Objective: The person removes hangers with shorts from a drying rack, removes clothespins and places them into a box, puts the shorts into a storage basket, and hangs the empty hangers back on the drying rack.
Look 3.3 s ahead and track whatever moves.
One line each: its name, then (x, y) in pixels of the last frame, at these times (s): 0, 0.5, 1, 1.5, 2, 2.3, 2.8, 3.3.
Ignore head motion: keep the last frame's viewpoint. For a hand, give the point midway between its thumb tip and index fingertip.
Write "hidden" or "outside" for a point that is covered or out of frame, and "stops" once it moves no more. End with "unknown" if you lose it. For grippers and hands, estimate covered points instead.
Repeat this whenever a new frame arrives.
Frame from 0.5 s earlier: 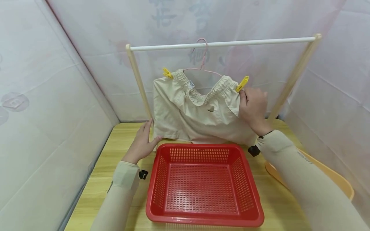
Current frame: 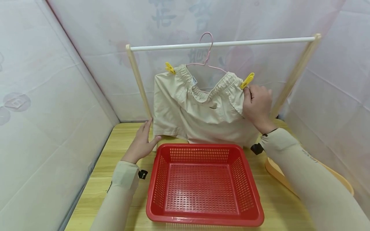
beige shorts: (205, 112) (205, 113) (205, 111) (205, 111) (203, 110) (202, 109) (202, 111) (199, 108)

